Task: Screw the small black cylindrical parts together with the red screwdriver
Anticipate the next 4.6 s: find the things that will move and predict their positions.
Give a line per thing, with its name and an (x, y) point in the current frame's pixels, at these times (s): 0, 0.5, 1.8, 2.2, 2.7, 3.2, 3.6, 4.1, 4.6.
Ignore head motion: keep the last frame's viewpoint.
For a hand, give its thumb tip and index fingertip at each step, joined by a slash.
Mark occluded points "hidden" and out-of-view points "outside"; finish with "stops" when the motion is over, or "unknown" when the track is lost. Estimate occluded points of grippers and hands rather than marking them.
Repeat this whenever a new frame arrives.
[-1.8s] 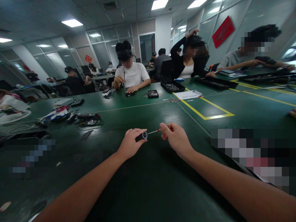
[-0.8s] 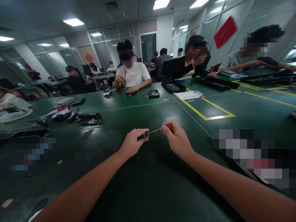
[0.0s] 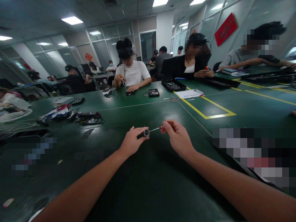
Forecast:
small round black cap: (147, 133) (146, 133) (146, 133) (147, 134) (145, 133) (146, 133) (146, 133) (150, 140) (150, 140)
left hand: (148, 137)/(149, 129) (147, 137)/(149, 129) (146, 137)/(149, 129) (147, 137)/(149, 129) (145, 137)/(148, 128) (146, 137)/(147, 129) (147, 138)/(148, 129) (147, 137)/(148, 130) (145, 137)/(144, 133)

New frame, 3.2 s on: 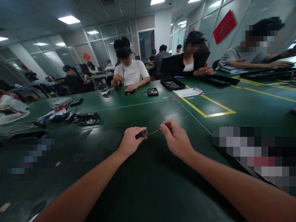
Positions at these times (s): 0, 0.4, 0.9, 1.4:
small round black cap: (145, 133) (145, 134) (149, 140) (149, 140)
right hand: (162, 125)/(160, 128) (162, 125)/(160, 127) (166, 122)/(165, 125) (167, 122)/(165, 125)

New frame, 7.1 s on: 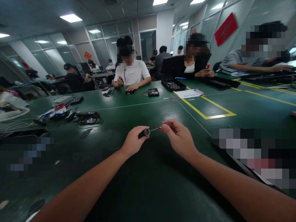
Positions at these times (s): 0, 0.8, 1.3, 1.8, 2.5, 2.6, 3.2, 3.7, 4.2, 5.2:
right hand: (163, 125)/(161, 124) (159, 124)/(170, 141) (160, 129)/(157, 129) (161, 128)/(158, 123) (160, 128)/(158, 124) (163, 125)/(159, 126) (162, 127)/(160, 126) (169, 119)/(169, 124) (165, 121)/(164, 125) (164, 120)/(168, 135)

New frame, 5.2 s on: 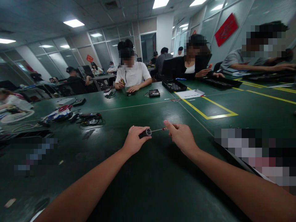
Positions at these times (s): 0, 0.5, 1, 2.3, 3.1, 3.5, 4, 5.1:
red screwdriver: (163, 129) (162, 130) (160, 130) (165, 127) (164, 128) (165, 127) (165, 127) (168, 123)
small round black cap: (149, 132) (148, 132) (147, 131) (149, 133) (149, 132) (148, 132) (150, 133) (154, 138)
left hand: (150, 137)/(150, 128) (149, 137)/(150, 128) (148, 135)/(148, 128) (149, 137)/(150, 129) (149, 136)/(150, 128) (149, 136)/(149, 128) (150, 137)/(150, 129) (156, 141)/(152, 138)
right hand: (165, 120)/(169, 135) (162, 122)/(170, 139) (160, 129)/(158, 131) (168, 119)/(166, 125) (165, 122)/(164, 125) (168, 121)/(166, 125) (168, 121)/(167, 125) (173, 120)/(170, 122)

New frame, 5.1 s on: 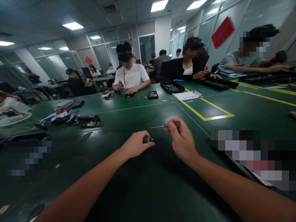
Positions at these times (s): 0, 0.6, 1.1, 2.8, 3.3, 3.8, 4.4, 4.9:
red screwdriver: (165, 126) (164, 127) (164, 129) (160, 131) (160, 131) (160, 132) (160, 135) (159, 130)
black cylindrical body: (146, 139) (143, 137) (112, 128) hidden hidden (31, 167) (116, 127) (138, 138)
small round black cap: (152, 140) hidden hidden hidden hidden hidden hidden (143, 137)
left hand: (154, 143)/(150, 141) (150, 138)/(151, 139) (114, 119)/(116, 120) unknown
right hand: (170, 122)/(167, 124) (168, 123)/(165, 125) (167, 123)/(164, 127) (162, 125)/(160, 129) (162, 125)/(160, 129) (162, 126)/(160, 129) (159, 128)/(159, 131) (165, 126)/(163, 126)

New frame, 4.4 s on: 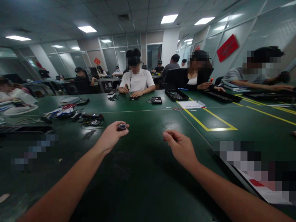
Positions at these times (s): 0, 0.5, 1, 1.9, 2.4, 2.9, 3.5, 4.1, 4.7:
black cylindrical body: (121, 128) (141, 141) stops
left hand: (129, 131)/(127, 124) (146, 145)/(147, 134) (147, 146)/(149, 136) (146, 145)/(149, 136) (148, 147)/(151, 138) stops
right hand: (164, 133)/(162, 136) (170, 131)/(167, 132) (164, 135)/(162, 135) (159, 138)/(161, 140) (165, 137)/(160, 131) (164, 136)/(162, 133) (163, 134)/(163, 134) (169, 129)/(167, 133) (167, 131)/(165, 134)

